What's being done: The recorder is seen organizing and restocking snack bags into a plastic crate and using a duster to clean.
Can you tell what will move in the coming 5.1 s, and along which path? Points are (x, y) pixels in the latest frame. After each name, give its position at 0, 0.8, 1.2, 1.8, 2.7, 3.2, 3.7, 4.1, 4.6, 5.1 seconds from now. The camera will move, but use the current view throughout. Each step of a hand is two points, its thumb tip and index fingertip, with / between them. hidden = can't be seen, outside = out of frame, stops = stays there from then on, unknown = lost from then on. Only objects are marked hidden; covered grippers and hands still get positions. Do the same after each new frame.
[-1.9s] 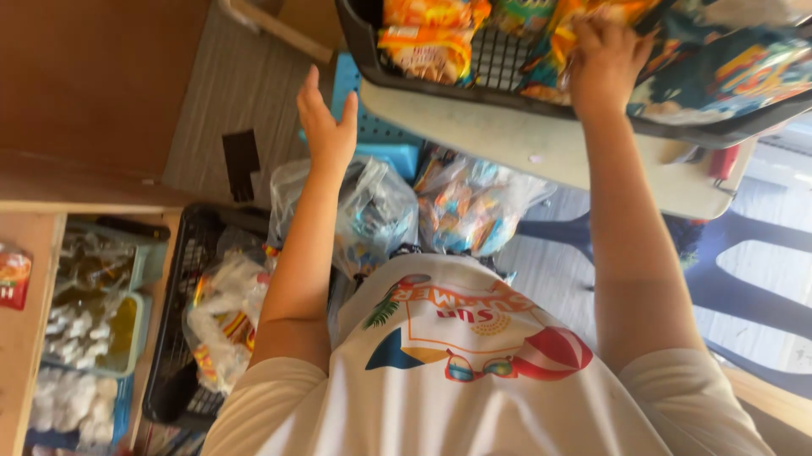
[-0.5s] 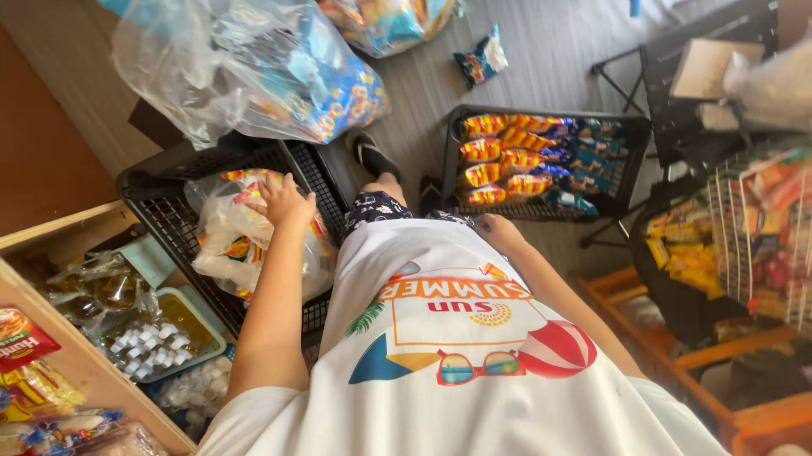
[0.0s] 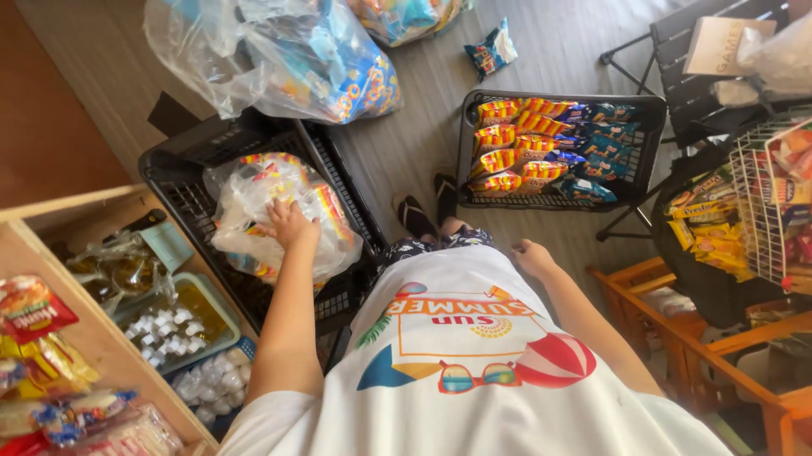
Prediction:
clear plastic bag of red-and-yellow snack packs: (282, 218) (270, 255) (270, 225) stops
left hand: (316, 220)/(293, 201) (341, 236)/(323, 221) (427, 216)/(415, 199) (520, 160)/(509, 145) (520, 152)/(506, 137) (493, 166)/(476, 154) (468, 138)/(447, 131) (394, 37)/(370, 26) outside outside
right hand: (511, 249)/(513, 245) (510, 259)/(513, 252) (541, 249)/(543, 243) (654, 229)/(656, 223) (658, 209)/(658, 204) (654, 182)/(655, 175) (618, 114)/(615, 107) outside outside unknown

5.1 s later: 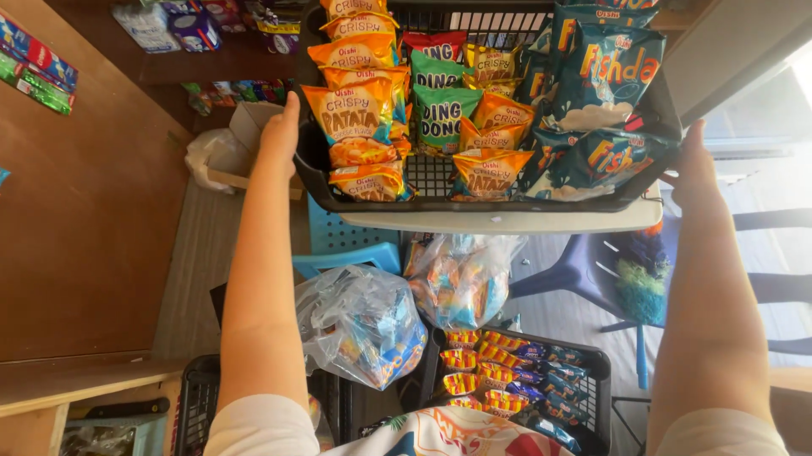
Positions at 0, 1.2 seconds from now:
black crate of Patata, Ding Dong and Fishda bags: (488, 111) (522, 254)
left hand: (292, 96)/(300, 119) (341, 240)/(351, 247)
right hand: (704, 118)/(667, 130) (746, 304)/(738, 315)

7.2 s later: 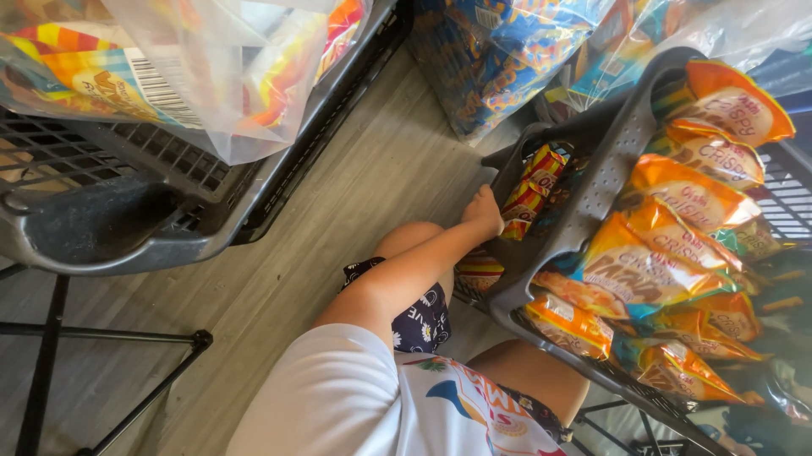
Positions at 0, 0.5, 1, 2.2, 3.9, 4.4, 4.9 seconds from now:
black crate of Patata, Ding Dong and Fishda bags: hidden hidden hidden (722, 155) outside outside (653, 298)
black crate of small orange and blue snack packs: (527, 203) (517, 200) (516, 269) stops
left hand: (500, 221)/(484, 192) (483, 193)/(475, 178) (471, 9)/(504, 17) outside outside (780, 314)/outside (551, 364)/(567, 332)

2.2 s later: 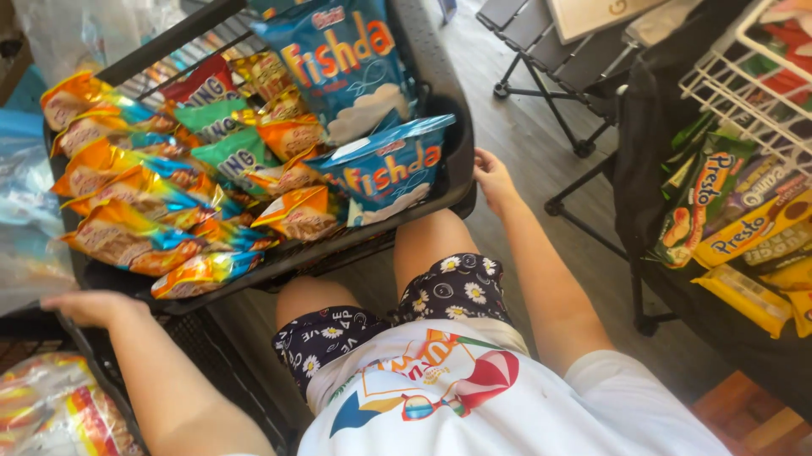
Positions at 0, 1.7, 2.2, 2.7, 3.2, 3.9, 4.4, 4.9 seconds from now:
black crate of Patata, Ding Dong and Fishda bags: (260, 158) (290, 42) (286, 83) (380, 180) (467, 284) stops
clear plastic bag of red-and-yellow snack packs: (57, 412) (57, 412) (57, 412) (57, 412) outside outside (249, 417) (244, 404)
empty black plastic crate: (70, 393) (70, 393) (70, 393) (70, 393) (70, 393) (70, 393) (70, 393) outside
left hand: (45, 302)/(64, 291) (264, 113)/(221, 82) (310, 154)/(258, 144) (457, 274)/(414, 271) (331, 443)/outside outside outside (384, 443)/(386, 437)
right hand: (466, 164)/(464, 148) (488, 96)/(500, 76) outside (529, 44)/(495, 46) (401, 401)/(380, 393) (352, 455)/(321, 433) (178, 446)/(181, 430) unknown

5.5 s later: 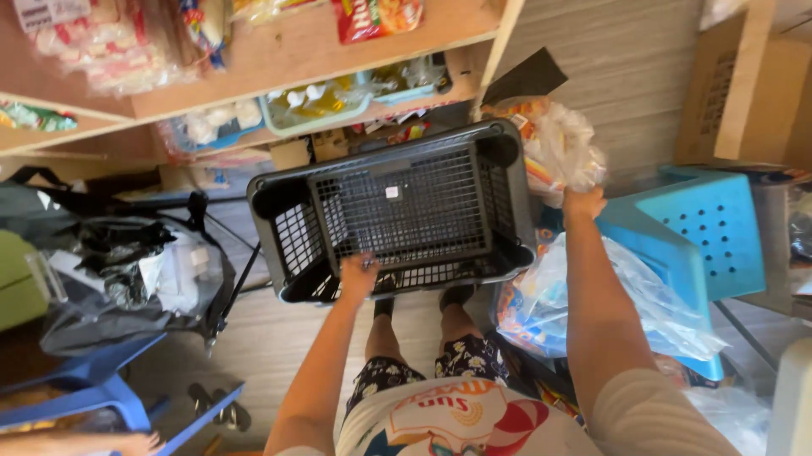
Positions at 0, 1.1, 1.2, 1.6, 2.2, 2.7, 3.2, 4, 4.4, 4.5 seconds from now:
clear plastic bag of red-and-yellow snack packs: (552, 146) (580, 154) stops
empty black plastic crate: (393, 209) (429, 202) (443, 188) (521, 288) outside outside outside (442, 304) (422, 280) (411, 271)
left hand: (376, 262)/(366, 254) (266, 218)/(275, 221) (266, 207)/(275, 205) (324, 192)/(319, 187) (753, 290)/(738, 264) (747, 354)/(728, 312) (542, 323)/(524, 290) (264, 291)/(267, 293) (336, 269)/(315, 276) (349, 267)/(331, 275)
right hand: (568, 193)/(591, 183) (597, 219)/(622, 213) (621, 225)/(646, 218) (690, 358)/(717, 358) outside outside outside (601, 270)/(598, 264) (535, 281)/(554, 270) (540, 293)/(555, 284)

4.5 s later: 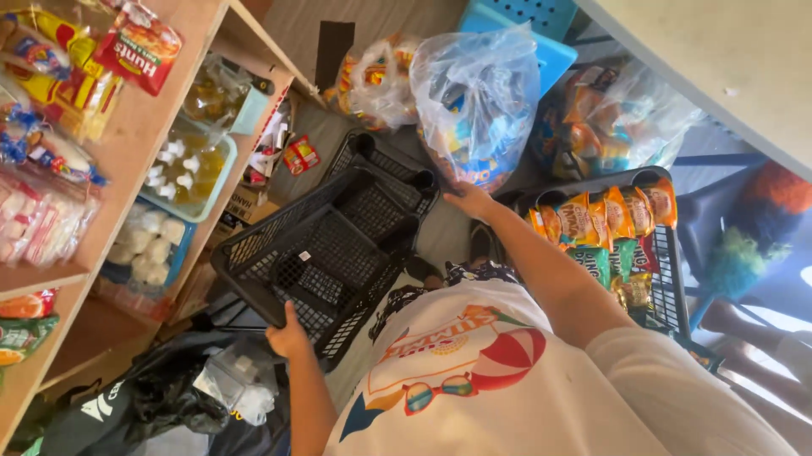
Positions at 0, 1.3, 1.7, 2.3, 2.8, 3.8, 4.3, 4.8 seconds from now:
empty black plastic crate: (324, 260) (329, 253) (296, 262) (374, 321) (385, 366) outside (282, 449) (277, 451)
multicolored duster with blue handle: (757, 234) hidden hidden (681, 223) (354, 134) (327, 222) (304, 307) (374, 247)
left hand: (287, 301)/(282, 320) (244, 260)/(248, 273) (234, 268)/(237, 282) (150, 394)/(257, 319) (111, 447)/(355, 279) outside outside outside

